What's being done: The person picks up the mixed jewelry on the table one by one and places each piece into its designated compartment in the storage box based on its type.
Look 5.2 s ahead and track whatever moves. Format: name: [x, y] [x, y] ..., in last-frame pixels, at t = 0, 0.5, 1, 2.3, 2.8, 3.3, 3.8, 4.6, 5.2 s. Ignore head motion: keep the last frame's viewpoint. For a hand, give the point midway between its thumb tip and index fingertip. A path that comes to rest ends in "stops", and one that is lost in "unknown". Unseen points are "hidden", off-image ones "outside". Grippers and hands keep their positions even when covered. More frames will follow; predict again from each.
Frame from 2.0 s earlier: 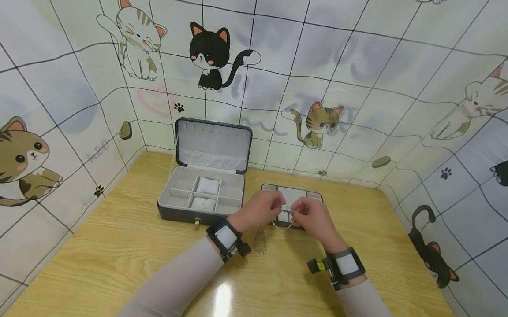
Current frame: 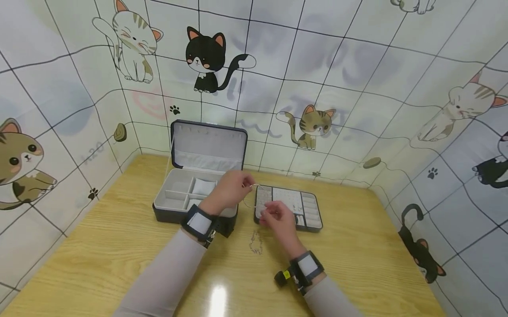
silver bangle bracelet: [252, 196] [242, 187] [230, 184] [228, 189] [226, 189] [228, 192] stops
left hand: [256, 186] [245, 178] [233, 177] [227, 184] [225, 184] [229, 186] [230, 187] [228, 186] [228, 190]
right hand: [266, 209] [249, 206] [238, 210] stops

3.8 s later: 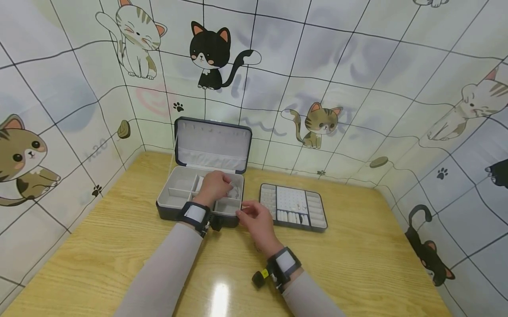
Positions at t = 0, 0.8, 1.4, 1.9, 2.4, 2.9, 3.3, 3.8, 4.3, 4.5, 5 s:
left hand: [234, 185] [231, 184] [231, 188] [234, 192] [238, 193] [241, 189] [244, 185] [246, 186] [251, 189] [256, 188] [265, 196]
right hand: [242, 208] [242, 208] [242, 208] [243, 208] [249, 213] [263, 224] [273, 229] [268, 231] [268, 237] [266, 235] [276, 222]

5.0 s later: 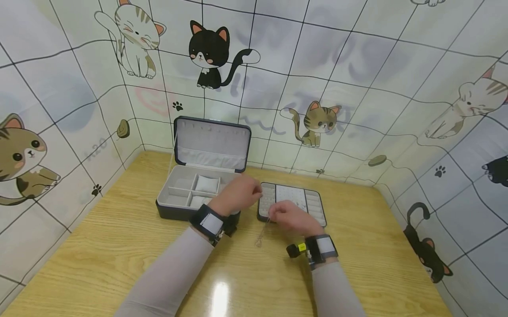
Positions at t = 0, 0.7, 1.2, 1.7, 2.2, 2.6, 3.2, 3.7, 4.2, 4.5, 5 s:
thin silver chain necklace: [263, 232] [271, 217] [271, 215] [271, 214] [269, 213] [267, 213] [268, 215] [268, 214] [266, 212] [264, 208] [264, 207]
left hand: [264, 195] [275, 208] [278, 207] [277, 205] [274, 205] [272, 205] [275, 206] [276, 205] [274, 202] [273, 198] [271, 196]
right hand: [275, 221] [283, 204] [281, 204] [280, 203] [281, 204] [277, 204] [276, 200] [278, 195] [279, 193] [276, 198] [273, 200]

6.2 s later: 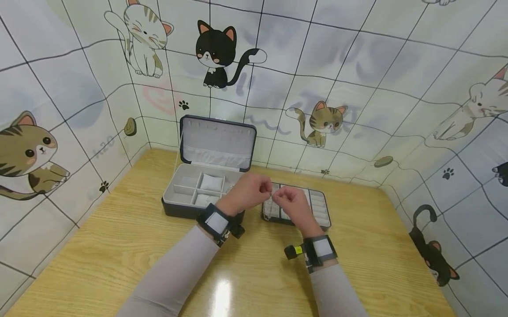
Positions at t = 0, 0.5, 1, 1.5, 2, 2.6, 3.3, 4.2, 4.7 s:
thin silver chain necklace: [269, 207] [266, 198] [250, 189] [239, 184] [234, 182] [232, 182] [234, 184] [232, 176] [239, 163]
left hand: [272, 194] [270, 188] [259, 174] [251, 168] [242, 164] [241, 166] [242, 167] [239, 160] [243, 146]
right hand: [276, 198] [282, 197] [268, 204] [263, 186] [255, 170] [249, 164] [247, 168] stops

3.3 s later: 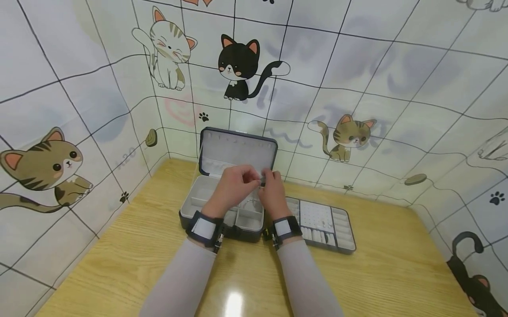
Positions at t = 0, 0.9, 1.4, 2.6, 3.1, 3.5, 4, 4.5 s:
thin silver chain necklace: [253, 199] [250, 190] [258, 177] [263, 159] [264, 158] [264, 159] [261, 157] [259, 156]
left hand: [262, 181] [259, 174] [263, 159] [265, 145] [266, 143] [266, 143] [265, 152] [260, 170]

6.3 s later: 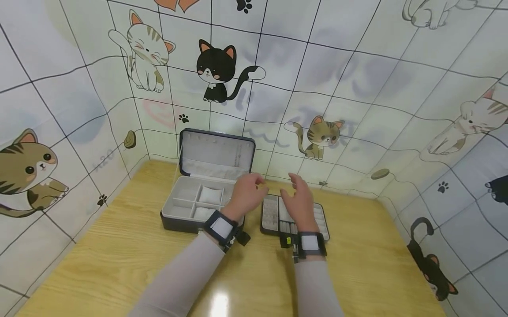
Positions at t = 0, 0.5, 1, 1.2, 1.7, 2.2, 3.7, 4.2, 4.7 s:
gray jewelry tray insert: [292, 217] [292, 217] [292, 217] [292, 217] [295, 218] [294, 217] [296, 214] [300, 212] [303, 210]
left hand: [270, 185] [285, 193] [280, 200] [279, 203] [278, 206] [273, 209] [270, 204] [270, 199] [271, 197]
right hand: [288, 181] [316, 192] [332, 207] [331, 209] [325, 213] [326, 215] [330, 213] unknown

